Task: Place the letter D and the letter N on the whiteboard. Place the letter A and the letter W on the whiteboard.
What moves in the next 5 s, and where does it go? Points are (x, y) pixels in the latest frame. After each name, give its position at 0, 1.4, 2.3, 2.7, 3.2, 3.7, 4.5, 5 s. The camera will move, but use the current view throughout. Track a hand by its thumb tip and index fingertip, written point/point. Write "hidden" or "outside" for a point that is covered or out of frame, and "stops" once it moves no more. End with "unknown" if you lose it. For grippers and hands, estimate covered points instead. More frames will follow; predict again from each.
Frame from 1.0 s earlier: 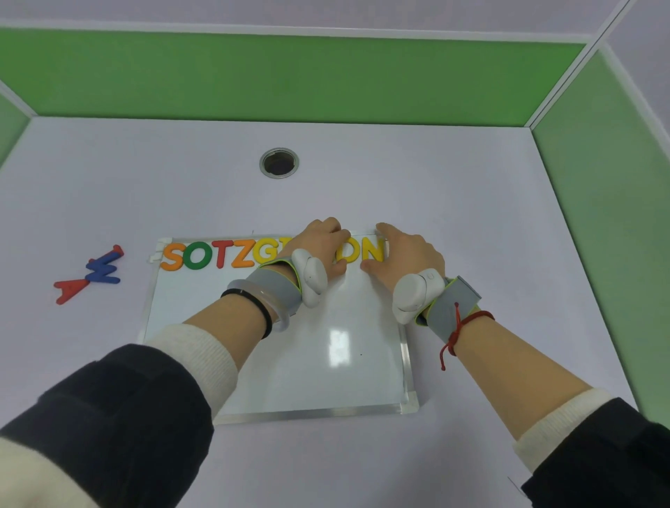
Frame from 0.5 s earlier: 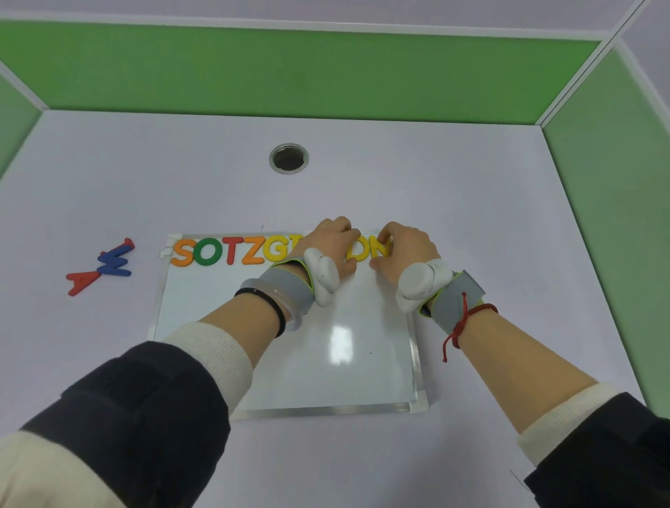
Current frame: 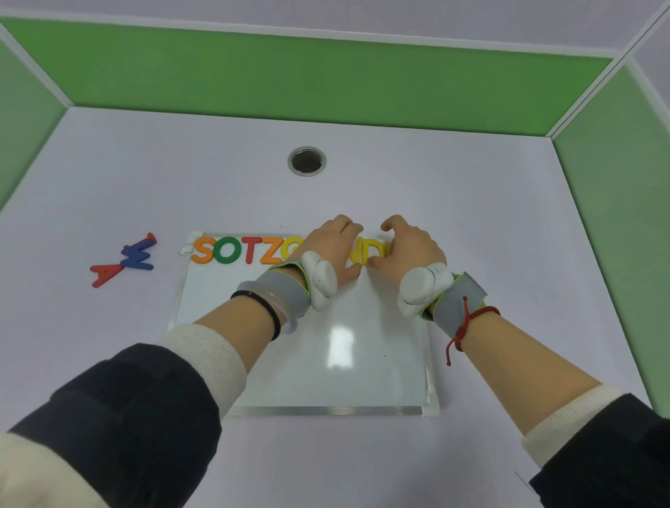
red letter A: (106, 273) (98, 277) (118, 274) (173, 269) (206, 276) (203, 279) (207, 279) (206, 284)
blue letter W: (137, 256) (130, 259) (149, 254) (202, 255) (229, 272) (226, 276) (227, 276) hidden
left hand: (359, 261)/(359, 223) (115, 280)/(114, 257) (122, 276)/(129, 254) (174, 271)/(181, 250) (203, 280)/(212, 258) (198, 282)/(205, 261) (200, 285)/(204, 258) (128, 267)/(136, 249)
right hand: (370, 255)/(383, 228) (139, 264)/(151, 241) (151, 260)/(153, 246) (200, 266)/(204, 250) (228, 280)/(226, 263) (221, 287)/(222, 271) (212, 283)/(220, 265) (138, 262)/(155, 234)

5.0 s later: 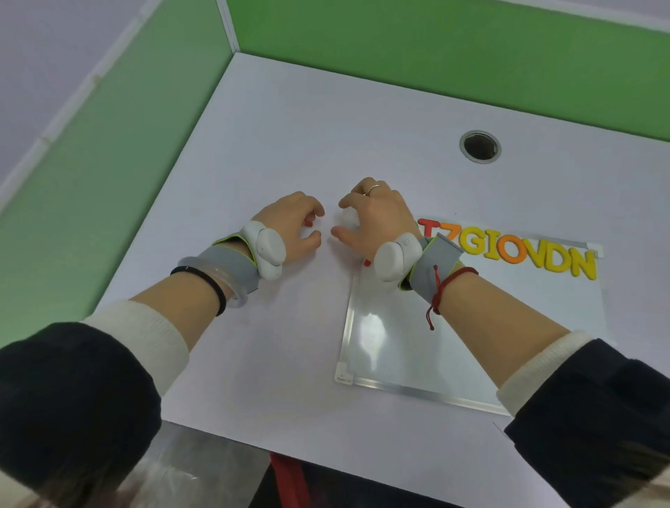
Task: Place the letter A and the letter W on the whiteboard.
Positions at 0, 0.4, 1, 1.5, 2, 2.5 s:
red letter I: (310, 220) (310, 214) (342, 234) (425, 255) (432, 264) (432, 264)
left hand: (317, 230)/(319, 213) (280, 237)/(283, 222) (310, 242)/(314, 231) (389, 262)/(394, 248) (407, 266)/(409, 252) (405, 268)/(408, 253)
right hand: (332, 227)/(342, 201) (300, 227)/(318, 204) (335, 242)/(348, 220) (421, 264)/(429, 243) (429, 273)/(434, 248) (427, 271)/(432, 246)

